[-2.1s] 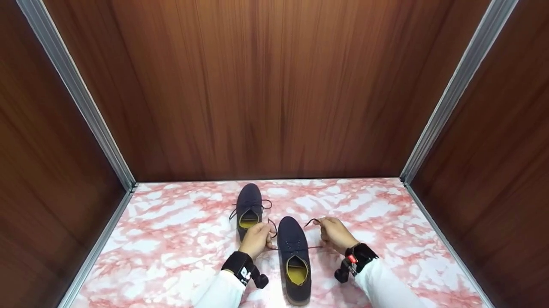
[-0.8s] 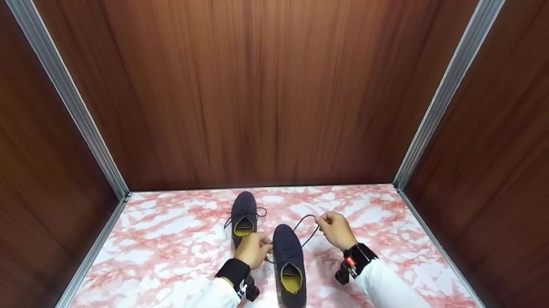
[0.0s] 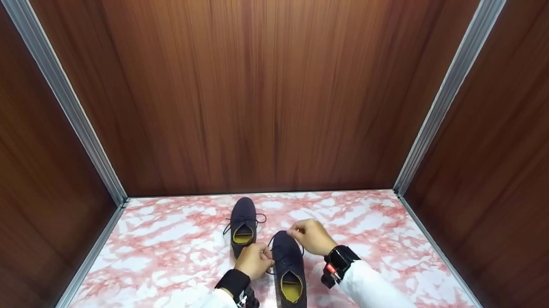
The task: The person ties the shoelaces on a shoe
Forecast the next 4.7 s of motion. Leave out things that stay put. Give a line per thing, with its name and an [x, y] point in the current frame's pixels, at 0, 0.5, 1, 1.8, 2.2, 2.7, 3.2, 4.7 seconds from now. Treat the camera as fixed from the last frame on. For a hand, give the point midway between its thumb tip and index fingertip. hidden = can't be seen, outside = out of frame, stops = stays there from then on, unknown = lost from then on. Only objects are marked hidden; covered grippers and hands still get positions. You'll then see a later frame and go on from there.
left hand: [276, 258] [277, 257] [275, 258] [276, 256] [268, 253] [267, 257] [266, 269] [270, 267]
right hand: [294, 229] [299, 233] [288, 258] [287, 271] [291, 265] [291, 265] [291, 264] [298, 243]

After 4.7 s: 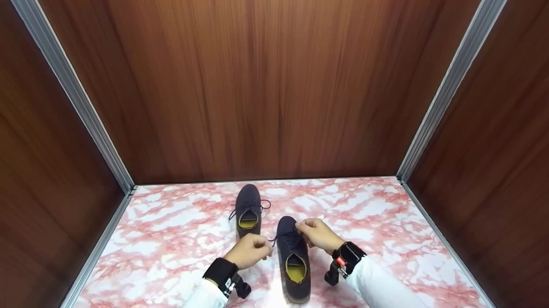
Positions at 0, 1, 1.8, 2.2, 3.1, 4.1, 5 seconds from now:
left hand: [275, 250] [288, 245] [289, 239] [292, 247] [301, 233] [299, 236] [297, 238]

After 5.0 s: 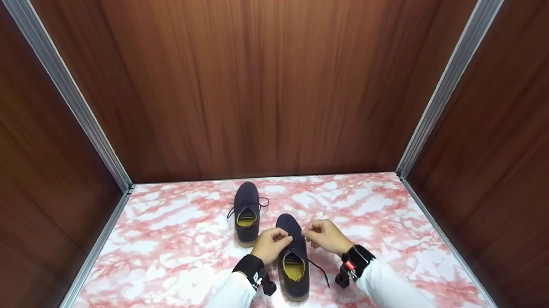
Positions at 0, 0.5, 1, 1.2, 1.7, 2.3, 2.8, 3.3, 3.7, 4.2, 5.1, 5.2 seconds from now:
left hand: [295, 236] [294, 237] [294, 237] [294, 236] [293, 235] [293, 235] [292, 237] [293, 242] [293, 242] [294, 242] [293, 246] [289, 247]
right hand: [306, 234] [300, 250] [301, 249] [304, 245] [303, 238] [300, 238] [298, 240] [300, 239] [298, 239] [304, 240] [299, 240] [299, 240]

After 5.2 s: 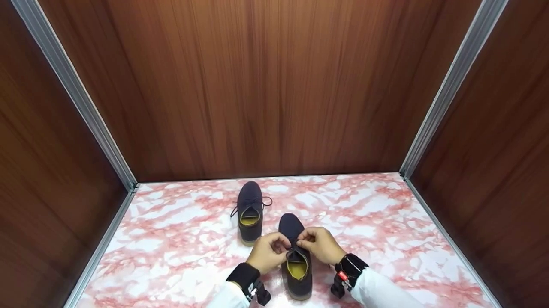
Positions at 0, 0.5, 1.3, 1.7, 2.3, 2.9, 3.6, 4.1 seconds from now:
left hand: [292, 246] [290, 233] [295, 238] [291, 238] [290, 237] [290, 237] [288, 238] [286, 236]

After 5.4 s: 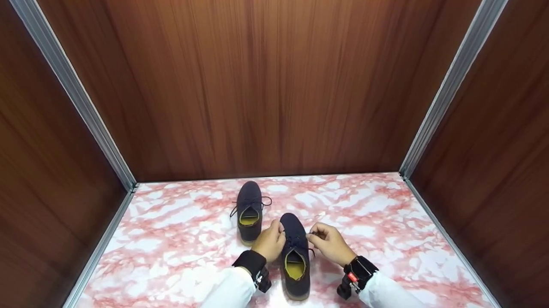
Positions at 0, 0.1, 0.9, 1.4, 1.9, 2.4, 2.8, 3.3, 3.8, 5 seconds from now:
left hand: [287, 230] [287, 230] [279, 235] [277, 236] [287, 230] [285, 234] [283, 234] [280, 236] [279, 236] [274, 242]
right hand: [313, 235] [313, 235] [317, 233] [322, 235] [320, 235] [321, 239] [325, 234] [327, 235] [330, 235] [335, 238]

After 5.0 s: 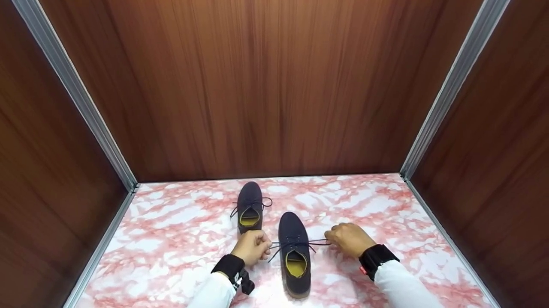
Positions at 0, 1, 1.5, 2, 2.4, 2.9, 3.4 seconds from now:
navy shoe with yellow lining: [295, 255] [295, 255] [294, 255] [294, 253] [292, 235] [289, 214] [285, 213]
dark shoelace: [295, 243] [293, 243] [293, 242] [293, 241] [292, 228] [289, 209] [284, 204]
left hand: [274, 243] [275, 241] [292, 253] [297, 255] [292, 240] [286, 220] [283, 214]
right hand: [335, 239] [331, 241] [314, 257] [307, 258] [302, 243] [300, 222] [298, 213]

